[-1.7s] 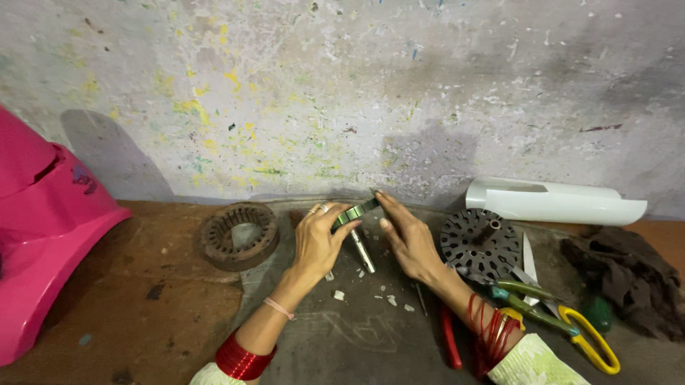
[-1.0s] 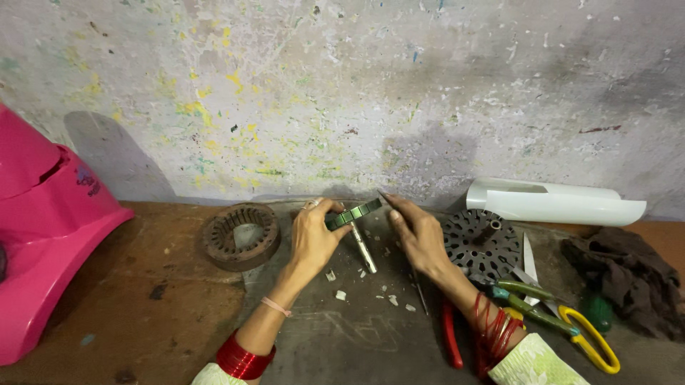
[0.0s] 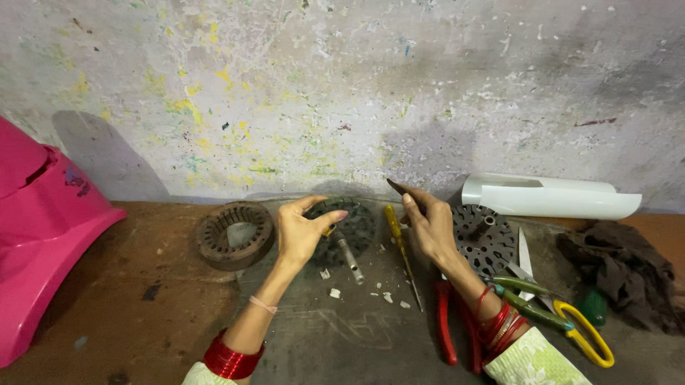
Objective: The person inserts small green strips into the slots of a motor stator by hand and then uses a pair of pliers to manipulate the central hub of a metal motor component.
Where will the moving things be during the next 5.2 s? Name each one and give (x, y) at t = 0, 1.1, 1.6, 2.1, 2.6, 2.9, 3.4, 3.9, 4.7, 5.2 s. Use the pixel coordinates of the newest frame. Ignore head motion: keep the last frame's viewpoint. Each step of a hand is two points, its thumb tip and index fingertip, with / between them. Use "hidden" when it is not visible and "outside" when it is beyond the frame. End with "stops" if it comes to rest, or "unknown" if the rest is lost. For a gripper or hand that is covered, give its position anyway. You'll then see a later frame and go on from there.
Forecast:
black slotted stator with metal shaft: (340, 231) (344, 249) (345, 251) (342, 248) (342, 244) (345, 243) (343, 244) (329, 231) stops
small green strip: (398, 188) hidden (392, 248) stops
red-handled pliers: (453, 313) (453, 313) (453, 313) (453, 313) (453, 313) (449, 327) (387, 274) (386, 265) (377, 254) (381, 241)
left hand: (341, 215)/(332, 202) (331, 204)/(328, 222) (363, 234)/(342, 229) (359, 245)/(323, 241) (356, 245)/(325, 239) (358, 232)/(339, 214) (353, 235)/(340, 210) (335, 216)/(331, 209) stops
right hand: (404, 196)/(404, 184) (395, 219)/(400, 217) (412, 211)/(409, 207) (436, 256)/(434, 252) (425, 289)/(457, 271) (424, 315)/(438, 259) (395, 282)/(398, 244) (395, 290)/(393, 229) (400, 278)/(400, 233) (400, 267)/(404, 226)

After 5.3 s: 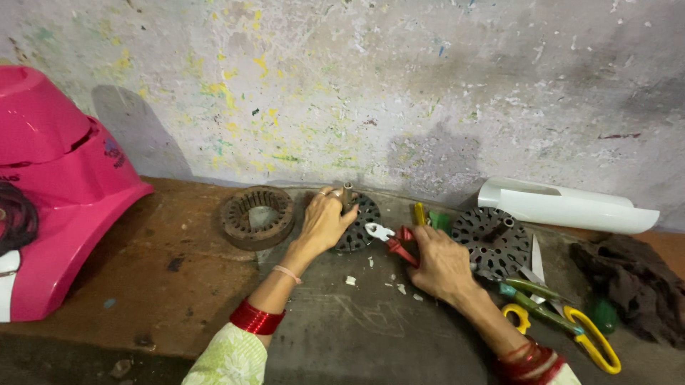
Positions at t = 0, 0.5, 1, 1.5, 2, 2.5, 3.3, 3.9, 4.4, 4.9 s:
red-handled pliers: (398, 244) (406, 227) (400, 235) (402, 233) (404, 228) (398, 238) (406, 225) (403, 227) (417, 223) (422, 224)
left hand: (356, 209)/(345, 203) (356, 208)/(352, 197) (359, 210)/(352, 197) (359, 211)/(350, 202) (358, 213)/(334, 225) (358, 211)/(343, 219) (358, 208)/(348, 208) (368, 217)/(354, 193) (367, 221)/(352, 199) (368, 221)/(355, 200)
right hand: (417, 266)/(419, 233) (417, 255)/(422, 212) (417, 259)/(407, 218) (416, 257)/(409, 216) (417, 256)/(418, 212) (415, 265)/(407, 222) (414, 247)/(420, 210) (414, 253)/(423, 211) (412, 242)/(426, 207) (437, 230)/(415, 205)

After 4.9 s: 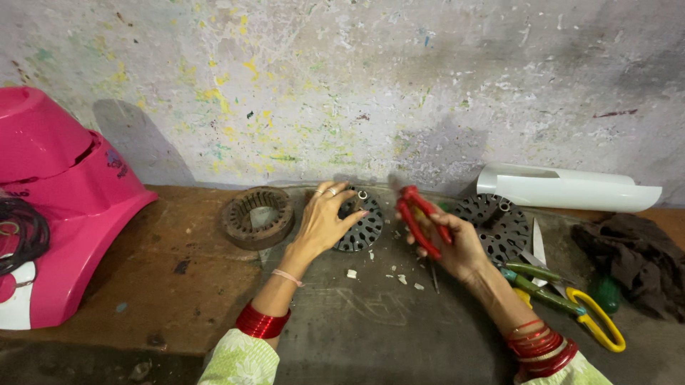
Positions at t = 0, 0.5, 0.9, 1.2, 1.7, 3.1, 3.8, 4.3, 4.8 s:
red-handled pliers: (416, 213) (402, 217) (405, 216) (401, 219) (400, 216) (398, 213) (393, 219) (406, 214) (401, 223)
left hand: (364, 214)/(351, 194) (347, 193)/(338, 203) (346, 192)/(336, 204) (347, 192)/(339, 203) (345, 191)/(342, 201) (345, 191)/(332, 207) (348, 197)/(340, 205) (350, 198)/(341, 209) (347, 192)/(340, 202)
right hand: (431, 217)/(410, 195) (405, 243)/(407, 207) (413, 242)/(410, 211) (412, 241)/(408, 214) (423, 235)/(413, 198) (417, 231)/(422, 197) (421, 249)/(411, 203) (422, 245)/(423, 200) (424, 254)/(416, 208)

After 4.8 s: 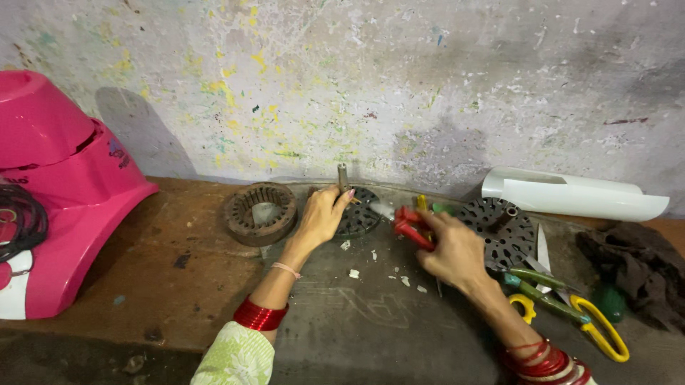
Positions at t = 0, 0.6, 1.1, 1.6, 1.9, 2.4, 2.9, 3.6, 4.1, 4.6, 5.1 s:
red-handled pliers: (407, 222) (417, 213) (414, 217) (408, 224) (410, 219) (404, 221) (412, 222) (410, 223) (416, 213) (405, 228) (412, 217)
right hand: (429, 255)/(423, 208) (436, 237)/(432, 201) (438, 239)/(431, 206) (439, 244)/(424, 210) (438, 242)/(422, 205) (434, 240)/(421, 208) (445, 243)/(432, 209) (444, 242)/(431, 209) (436, 231)/(432, 199) (438, 247)/(424, 216) (433, 236)/(424, 202)

